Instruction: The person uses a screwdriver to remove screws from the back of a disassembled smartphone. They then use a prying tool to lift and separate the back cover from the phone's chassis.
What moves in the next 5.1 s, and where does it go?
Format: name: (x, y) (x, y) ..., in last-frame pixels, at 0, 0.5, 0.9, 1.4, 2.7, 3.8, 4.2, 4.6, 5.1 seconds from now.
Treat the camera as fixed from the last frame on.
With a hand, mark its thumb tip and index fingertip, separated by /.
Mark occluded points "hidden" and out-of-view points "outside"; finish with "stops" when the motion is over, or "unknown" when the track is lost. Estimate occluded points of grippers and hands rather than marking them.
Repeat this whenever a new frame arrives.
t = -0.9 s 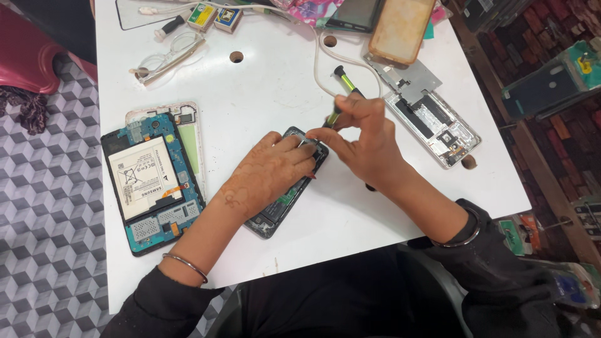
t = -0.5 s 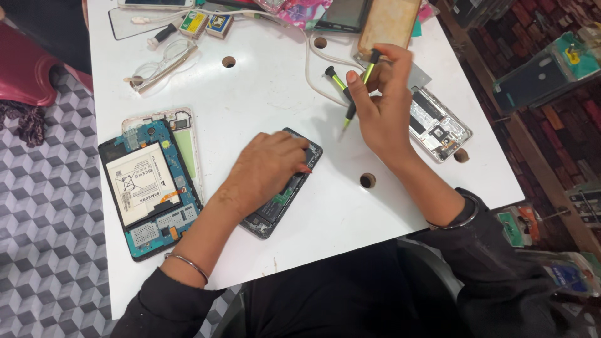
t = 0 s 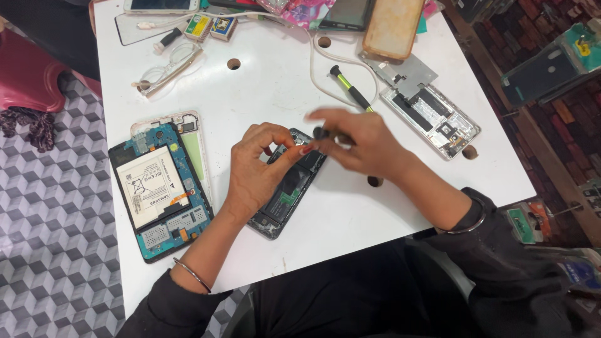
black and green screwdriver: (336, 138) (338, 154) (331, 156) (331, 149) (340, 122) (324, 145) (344, 98) (342, 113) (337, 118)
black smartphone with exposed back: (286, 185) (286, 185) (286, 185) (289, 189) (297, 198) stops
left hand: (304, 149)/(293, 150) (306, 155)/(303, 156) (307, 157)/(301, 156) (312, 170)/(297, 153) (326, 196)/(304, 139) (325, 193)/(303, 137) (324, 193)/(303, 147) (324, 191)/(305, 162) (324, 191)/(305, 162)
right hand: (323, 137)/(316, 119) (312, 158)/(308, 150) (329, 157)/(314, 147) (328, 146)/(323, 133) (322, 140)/(328, 115) (321, 153)/(310, 130) (336, 107)/(332, 96) (336, 120)/(361, 90) (335, 122)/(354, 100)

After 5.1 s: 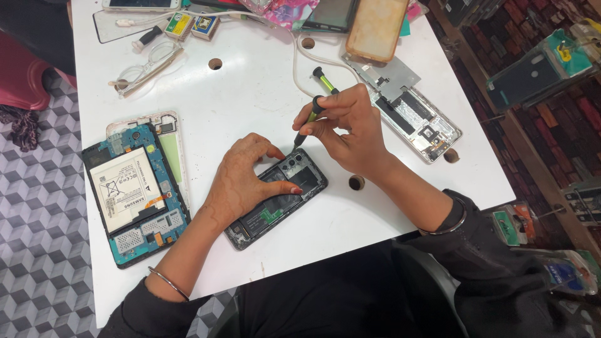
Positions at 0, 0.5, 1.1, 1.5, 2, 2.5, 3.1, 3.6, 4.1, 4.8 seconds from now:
black and green screwdriver: (309, 120) (309, 121) (306, 130) (289, 142) (294, 135) (299, 130) (306, 119) (308, 122) (310, 118) (309, 112)
black smartphone with exposed back: (275, 199) (276, 199) (275, 199) (275, 200) (275, 197) (280, 187) stops
left hand: (300, 194)/(282, 165) (301, 194)/(281, 164) (300, 195)/(282, 165) (300, 195)/(280, 170) (290, 228)/(282, 161) (287, 213)/(293, 154) (294, 211)/(290, 152) (308, 207)/(290, 150) (309, 207)/(293, 150) (308, 206)/(295, 150)
right hand: (307, 124)/(326, 103) (306, 126)/(326, 104) (303, 137)/(315, 118) (290, 149)/(293, 129) (294, 143)/(299, 120) (307, 134)/(302, 116) (308, 130)/(312, 103) (305, 137)/(314, 113) (298, 141)/(316, 102) (308, 126)/(317, 95)

